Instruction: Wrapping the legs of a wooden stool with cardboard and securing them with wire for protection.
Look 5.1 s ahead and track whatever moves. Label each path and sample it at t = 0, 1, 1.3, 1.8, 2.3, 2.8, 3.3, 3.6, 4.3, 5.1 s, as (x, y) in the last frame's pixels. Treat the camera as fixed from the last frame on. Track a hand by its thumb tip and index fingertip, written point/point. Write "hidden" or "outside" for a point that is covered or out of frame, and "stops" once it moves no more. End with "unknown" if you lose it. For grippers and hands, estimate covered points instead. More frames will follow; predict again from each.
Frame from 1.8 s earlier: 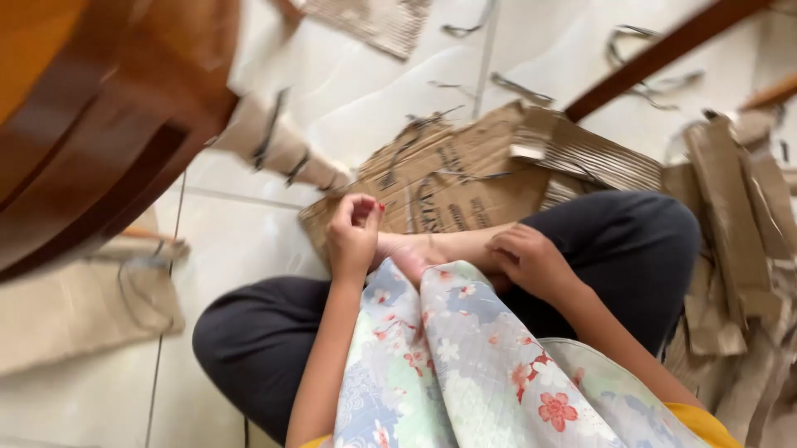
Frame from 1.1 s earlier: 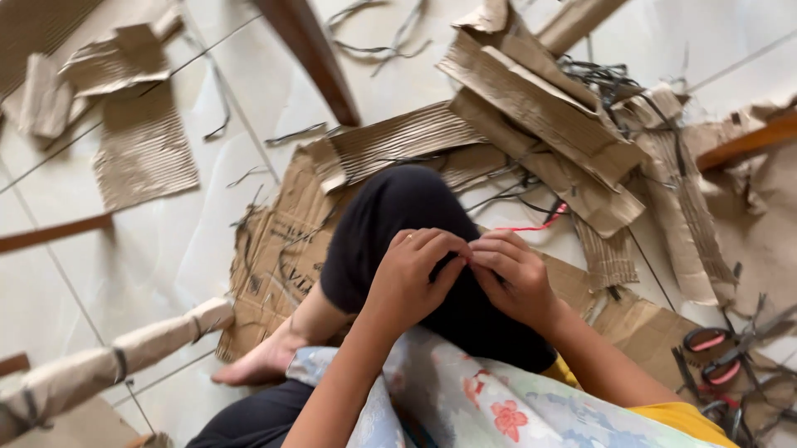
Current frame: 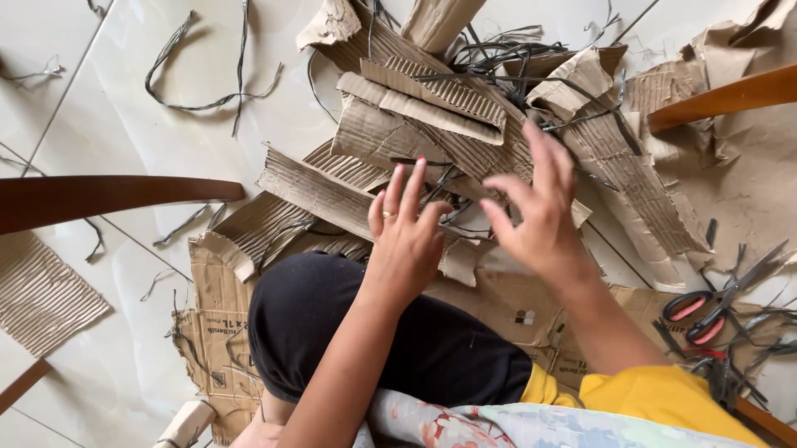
round wooden stool: (184, 426) (184, 426) (184, 426) (184, 426) (184, 426) (184, 426) (184, 426) outside outside outside
long corrugated cardboard strip with torn end: (467, 143) (467, 143) (405, 138) (229, 209) outside (129, 400) stops
long folded cardboard strip: (336, 199) (307, 201) (299, 201) (460, 189) stops
short ribbed cardboard piece: (430, 97) (362, 193) (354, 195) (363, 200) (363, 200) (363, 200) hidden hidden hidden hidden
tangle of black ties: (517, 106) (475, 132) (482, 173) (397, 276) outside (223, 386) (215, 380) stops
left hand: (437, 238)/(445, 212) (402, 235)/(420, 186) (400, 238)/(410, 198) (399, 324)/(352, 272) outside outside outside outside outside outside
right hand: (484, 195)/(490, 178) (472, 166)/(470, 145) (458, 185)/(488, 150) (418, 318)/(405, 305) outside (232, 398)/(224, 392) outside outside outside outside

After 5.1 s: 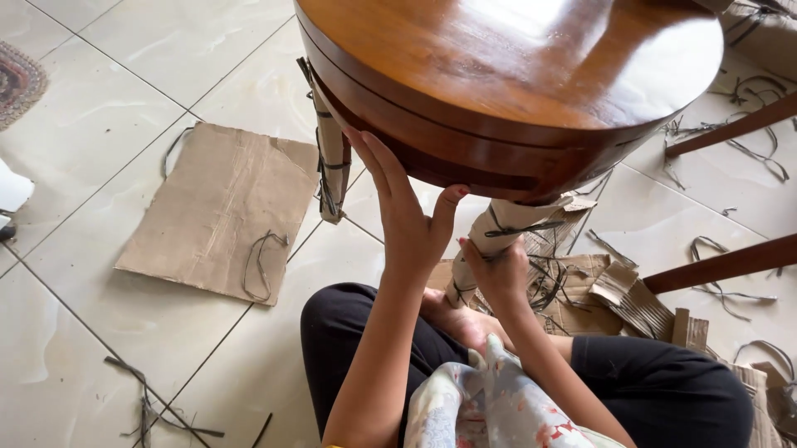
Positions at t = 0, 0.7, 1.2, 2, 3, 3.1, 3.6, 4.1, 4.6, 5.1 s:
round wooden stool: (511, 75) (456, 65) (406, 75) (396, 86) (459, 121) (458, 119) (421, 81) (415, 76) (389, 73) (379, 103)
left hand: (461, 183)/(368, 133) (372, 173)/(323, 150) (303, 173)/(274, 149) (504, 288)/(512, 264) (433, 289)/(390, 260) (434, 288)/(392, 259) (394, 242)/(351, 211) (495, 302)/(476, 272) (505, 340)/(499, 303) (480, 315)/(481, 297)
right hand: (463, 242)/(501, 234) (410, 246)/(441, 242) (360, 243)/(391, 228) (499, 181)/(526, 160) (531, 222)/(539, 216) (529, 223)/(540, 216) (502, 214)/(517, 204) (495, 206)/(513, 190) (483, 218)/(504, 196) (461, 242)/(491, 226)

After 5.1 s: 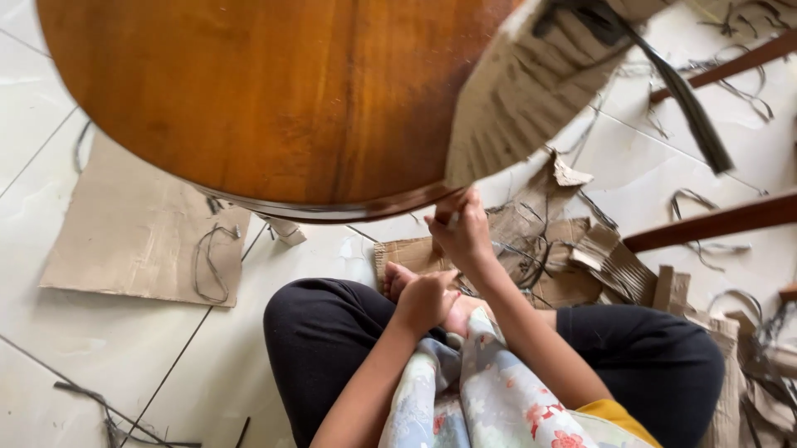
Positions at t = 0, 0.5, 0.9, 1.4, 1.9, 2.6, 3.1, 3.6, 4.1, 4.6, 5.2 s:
round wooden stool: (280, 87) (293, 110) stops
long corrugated cardboard strip with torn end: (529, 218) (529, 218) (521, 220) (584, 250) (620, 272) (575, 262) (549, 237) (521, 231) (568, 270) (553, 270) (458, 237)
tangle of black ties: (529, 255) (529, 255) (520, 247) (597, 263) (528, 272) stops
left hand: (456, 291)/(456, 271) (460, 286)/(466, 271) (462, 262)/(464, 228) (558, 244)/(560, 243) (588, 252)/(602, 258) (544, 253)/(542, 247) (521, 246)/(520, 228) (515, 254)/(505, 252) (514, 254)/(531, 257) (514, 255)/(523, 261) (419, 275)/(416, 273)
right hand: (430, 220)/(461, 200) (495, 282)/(484, 261) (525, 256)/(522, 251) (630, 259)/(612, 246) (594, 281)/(647, 218) (659, 242)/(661, 243) (589, 257)/(583, 257) (569, 260)/(576, 223) (528, 261)/(524, 256) (543, 277)/(551, 236) (566, 252)/(572, 236)

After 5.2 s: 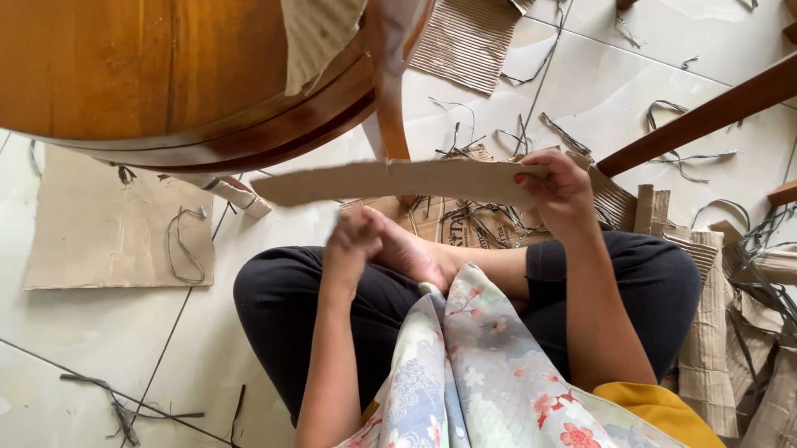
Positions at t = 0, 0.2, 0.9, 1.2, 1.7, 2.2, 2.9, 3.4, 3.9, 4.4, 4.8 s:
long corrugated cardboard strip with torn end: (405, 180) (413, 188) (408, 188) (419, 190) (376, 182) (401, 162) (389, 151) stops
single black tie: hidden hidden hidden hidden hidden hidden hidden (519, 191) (512, 167) (530, 185) (456, 204)
left hand: (370, 224)/(368, 223) (403, 239)/(407, 219) (396, 211)/(388, 207) (404, 213)/(394, 209) (342, 190)/(344, 190) (386, 176)/(381, 169) (386, 182)/(327, 160) (460, 235)/(446, 241) (472, 243)/(447, 275) (514, 194)/(510, 181) (436, 191)/(444, 189)
right hand: (515, 180)/(519, 162) (499, 184)/(495, 177) (513, 197)/(515, 170) (418, 216)/(417, 174) (421, 204)/(418, 186) (482, 195)/(480, 165) (410, 183)/(427, 150) (513, 196)/(514, 186) (507, 179)/(513, 179) (540, 176)/(541, 172) (501, 210)/(493, 206)

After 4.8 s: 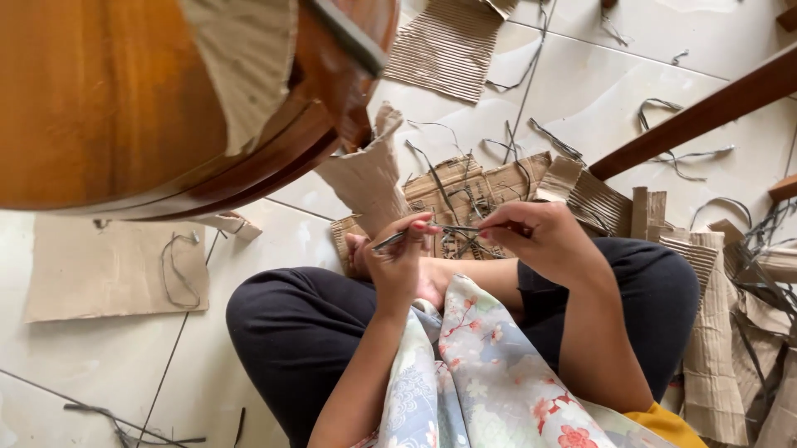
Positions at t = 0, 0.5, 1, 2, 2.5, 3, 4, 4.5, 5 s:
long corrugated cardboard strip with torn end: (371, 177) (371, 177) (368, 180) (366, 184) (357, 188) (352, 163) (348, 160) (312, 170) (312, 170)
single black tie: (442, 230) (472, 141) (395, 158) (315, 210) (318, 214) (396, 214) (381, 204) (369, 184) (359, 176)
left hand: (421, 218)/(430, 214) (334, 220)/(345, 213) (356, 208)/(351, 190) (348, 165)/(338, 157) (351, 185)/(342, 181) (370, 187)/(370, 178) (382, 186)/(387, 163) (368, 179)/(379, 170) (357, 177)/(347, 187)
right hand: (489, 234)/(480, 230) (484, 168)/(486, 166) (380, 170)/(389, 128) (361, 162)/(359, 157) (369, 171)/(385, 142) (393, 158)/(390, 139) (393, 202)/(368, 201) (371, 180)/(370, 180) (389, 180)/(358, 184)

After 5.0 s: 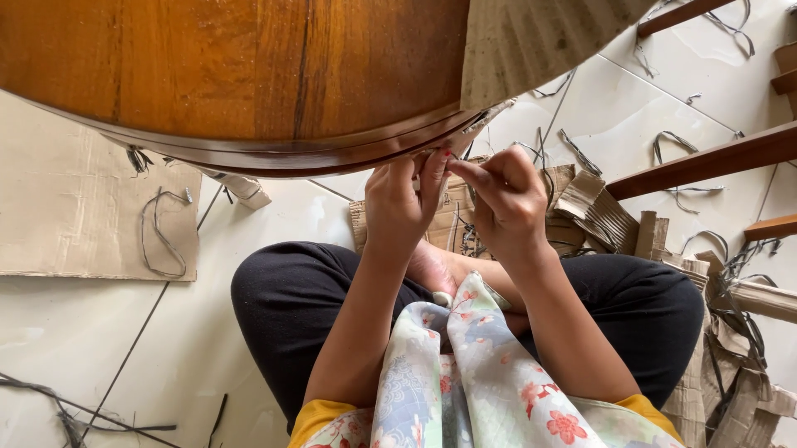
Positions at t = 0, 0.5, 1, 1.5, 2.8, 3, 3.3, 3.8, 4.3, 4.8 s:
single black tie: (448, 157) (452, 167) (448, 170) (435, 174) (450, 150) (453, 150) (455, 154) (440, 157) (443, 152) (444, 150)
left hand: (444, 158)/(428, 166) (438, 177)/(417, 168) (440, 178)/(441, 179) (414, 156)/(413, 174) (441, 151)/(435, 154) (450, 158)/(447, 158) (446, 154)/(447, 150) (440, 158)/(447, 151) (437, 156)/(435, 147) (439, 165)/(428, 156)
right hand: (482, 166)/(450, 165) (480, 166)/(467, 170) (473, 169)/(459, 173) (427, 179)/(426, 191) (462, 150)/(461, 169) (467, 161)/(469, 181) (472, 182)/(473, 201) (450, 158)/(441, 167) (463, 152)/(446, 160) (460, 151)/(445, 155)

